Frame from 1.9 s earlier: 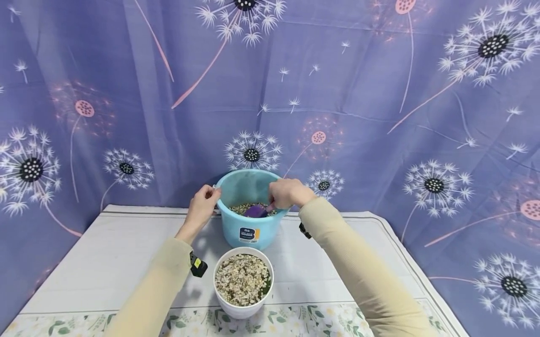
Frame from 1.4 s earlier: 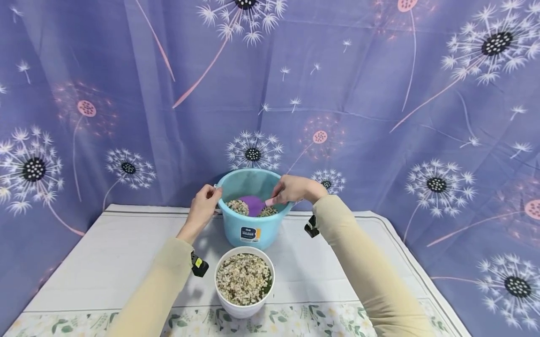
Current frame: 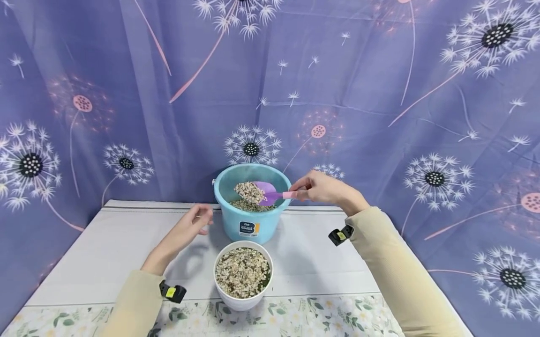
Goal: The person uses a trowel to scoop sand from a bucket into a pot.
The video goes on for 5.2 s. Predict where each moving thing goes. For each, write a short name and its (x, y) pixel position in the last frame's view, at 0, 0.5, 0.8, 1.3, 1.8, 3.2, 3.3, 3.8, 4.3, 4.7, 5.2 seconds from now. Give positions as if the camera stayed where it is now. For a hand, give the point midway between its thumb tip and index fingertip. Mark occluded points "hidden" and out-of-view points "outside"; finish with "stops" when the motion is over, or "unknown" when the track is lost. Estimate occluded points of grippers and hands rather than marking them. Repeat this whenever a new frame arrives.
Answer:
purple trowel with pink handle: (273, 195) (270, 224) (268, 246) (264, 253) (265, 253) (267, 245) (267, 243) (263, 239) (267, 230) (269, 221) (268, 213)
left hand: (215, 211) (227, 258) (232, 264) (231, 262) (232, 263) (234, 264) (234, 264) (234, 263) (234, 264) (234, 265) (232, 261)
right hand: (292, 197) (291, 226) (287, 247) (281, 255) (281, 253) (290, 248) (291, 248) (285, 241) (290, 233) (292, 229) (290, 221)

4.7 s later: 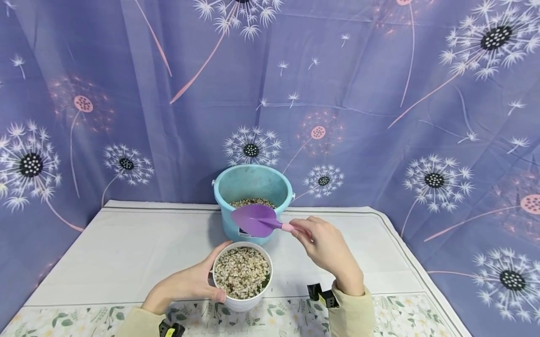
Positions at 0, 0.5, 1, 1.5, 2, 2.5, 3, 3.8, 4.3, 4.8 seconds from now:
purple trowel with pink handle: (268, 222) (268, 214) (271, 189) (269, 186) (266, 185) (263, 188) (254, 200) (258, 204) (258, 196) (269, 188)
left hand: (233, 266) (231, 262) (223, 215) (220, 189) stops
right hand: (291, 230) (289, 221) (290, 196) (285, 189) (281, 186) (279, 181) (266, 195) (273, 204) (276, 195) (287, 192)

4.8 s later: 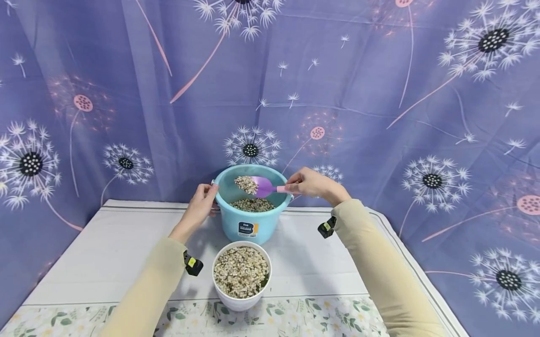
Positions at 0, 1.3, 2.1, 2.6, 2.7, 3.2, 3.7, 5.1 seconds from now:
purple trowel with pink handle: (268, 188) (267, 251) (268, 250) (264, 244) (264, 244) (270, 242) (267, 235) (272, 206)
left hand: (218, 187) (232, 261) (234, 262) (233, 262) (233, 262) (234, 263) (233, 262) (232, 240)
right hand: (286, 192) (290, 253) (286, 252) (284, 247) (285, 246) (293, 246) (291, 240) (295, 212)

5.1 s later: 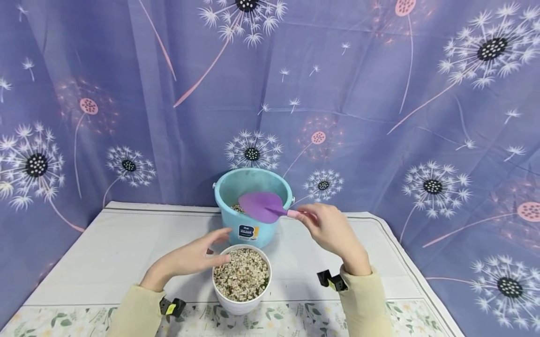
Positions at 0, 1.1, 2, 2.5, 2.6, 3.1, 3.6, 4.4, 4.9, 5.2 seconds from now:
purple trowel with pink handle: (273, 209) (267, 190) (256, 201) (253, 204) (254, 206) (258, 209) (258, 207) (258, 202) stops
left hand: (233, 242) (222, 193) stops
right hand: (296, 215) (282, 192) (270, 194) (266, 200) (266, 200) (271, 210) (273, 208) (275, 202) (276, 201) (280, 200)

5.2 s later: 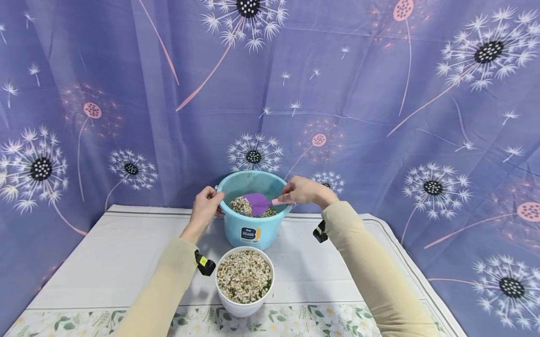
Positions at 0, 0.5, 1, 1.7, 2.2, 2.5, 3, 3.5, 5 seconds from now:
purple trowel with pink handle: (263, 202) (269, 201) (274, 204) (271, 249) (266, 261) (270, 264) (268, 265) (267, 265) (268, 255)
left hand: (223, 196) (224, 196) (220, 223) (237, 266) stops
right hand: (281, 202) (288, 203) (298, 207) (295, 251) (288, 263) (291, 265) (290, 265) (290, 265) (293, 251)

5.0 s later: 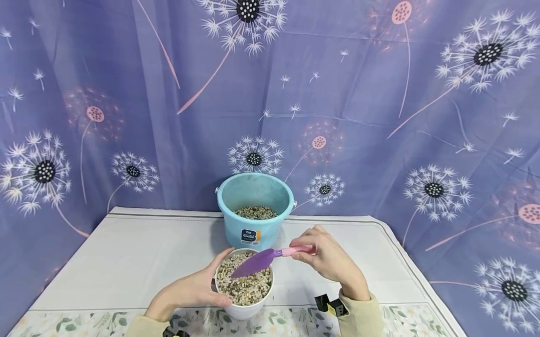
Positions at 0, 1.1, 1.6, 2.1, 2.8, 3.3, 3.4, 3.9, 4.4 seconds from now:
purple trowel with pink handle: (267, 256) (269, 236) (275, 204) (276, 188) (261, 195) (258, 197) (260, 200) (264, 204) (262, 207)
left hand: (235, 271) (233, 269) (226, 236) (223, 201) (225, 193) stops
right hand: (293, 253) (293, 244) (300, 218) (293, 196) (275, 198) stops

